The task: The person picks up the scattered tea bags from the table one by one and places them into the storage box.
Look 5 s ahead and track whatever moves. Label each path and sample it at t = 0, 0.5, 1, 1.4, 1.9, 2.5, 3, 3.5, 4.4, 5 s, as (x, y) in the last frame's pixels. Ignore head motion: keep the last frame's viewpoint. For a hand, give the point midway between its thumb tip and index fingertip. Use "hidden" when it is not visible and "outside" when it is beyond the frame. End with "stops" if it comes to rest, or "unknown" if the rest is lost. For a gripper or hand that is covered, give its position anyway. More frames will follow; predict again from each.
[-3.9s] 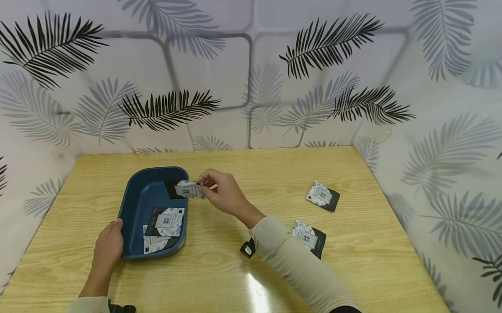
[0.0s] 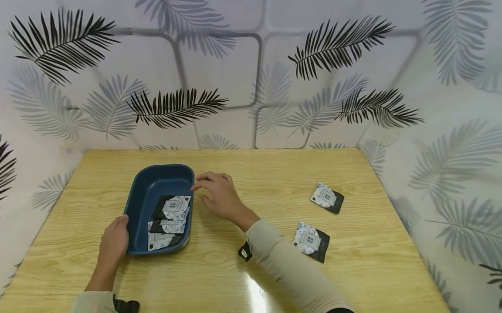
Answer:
black and white tea bag packet: (327, 198) (327, 198) (327, 198) (327, 198) (327, 198) (327, 198) (327, 198) (328, 198) (328, 197) (318, 192)
right hand: (202, 190) (225, 188) (241, 189) (255, 192) (276, 187) (303, 190) (321, 189) (330, 191) (328, 192) (321, 187)

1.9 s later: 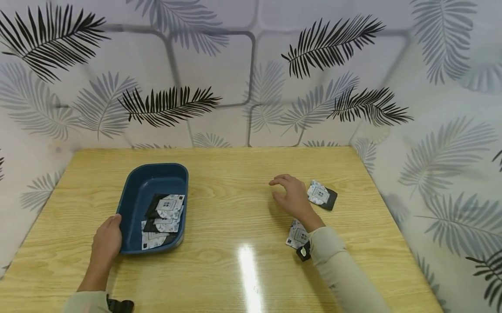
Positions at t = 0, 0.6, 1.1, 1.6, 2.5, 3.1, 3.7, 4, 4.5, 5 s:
black and white tea bag packet: (322, 196) (322, 196) (322, 196) (320, 195) (321, 194) (310, 189) (303, 180) (299, 179) (287, 175) (277, 170)
right hand: (270, 185) (297, 187) (315, 187) (323, 188) (321, 190) (315, 185) (308, 179) (305, 178) (295, 174) (287, 169)

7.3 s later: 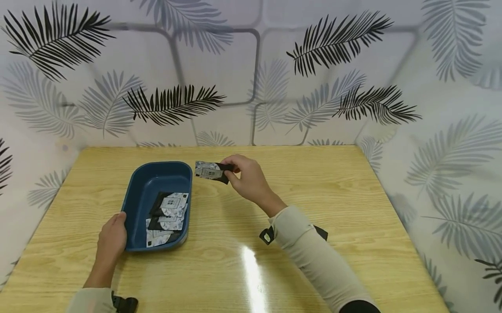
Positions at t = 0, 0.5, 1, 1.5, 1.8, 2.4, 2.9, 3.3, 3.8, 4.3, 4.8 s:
black and white tea bag packet: (213, 171) (194, 176) (162, 188) (166, 193) (169, 196) (167, 189) stops
right hand: (227, 167) (211, 171) (182, 180) (184, 185) (186, 185) (210, 176) (238, 178) (248, 180) (257, 186) (275, 196) (288, 208)

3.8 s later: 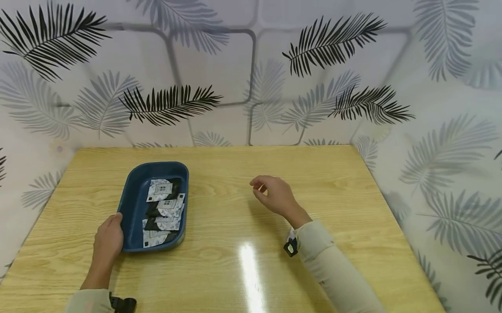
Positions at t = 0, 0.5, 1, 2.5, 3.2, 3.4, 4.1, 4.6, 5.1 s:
black and white tea bag packet: (307, 233) (307, 233) (307, 233) (289, 230) (281, 213) (278, 212) (271, 206) (265, 198) (257, 196)
right hand: (254, 185) (272, 195) (285, 207) (294, 222) (288, 205) (286, 202) (278, 196) (272, 191) (265, 189)

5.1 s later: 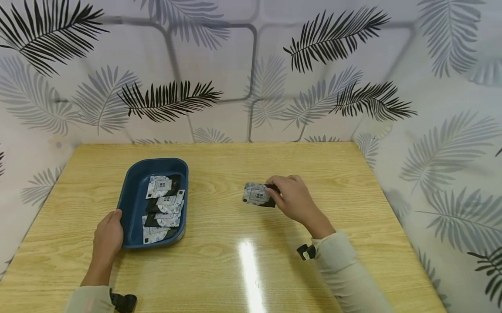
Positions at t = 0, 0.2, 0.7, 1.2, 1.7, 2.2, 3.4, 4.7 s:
black and white tea bag packet: (260, 195) (255, 194) (246, 192) (235, 194) (220, 200) (207, 202) (174, 210) (158, 226)
right hand: (265, 187) (262, 186) (253, 184) (243, 186) (228, 189) (217, 190) (189, 199) (174, 212)

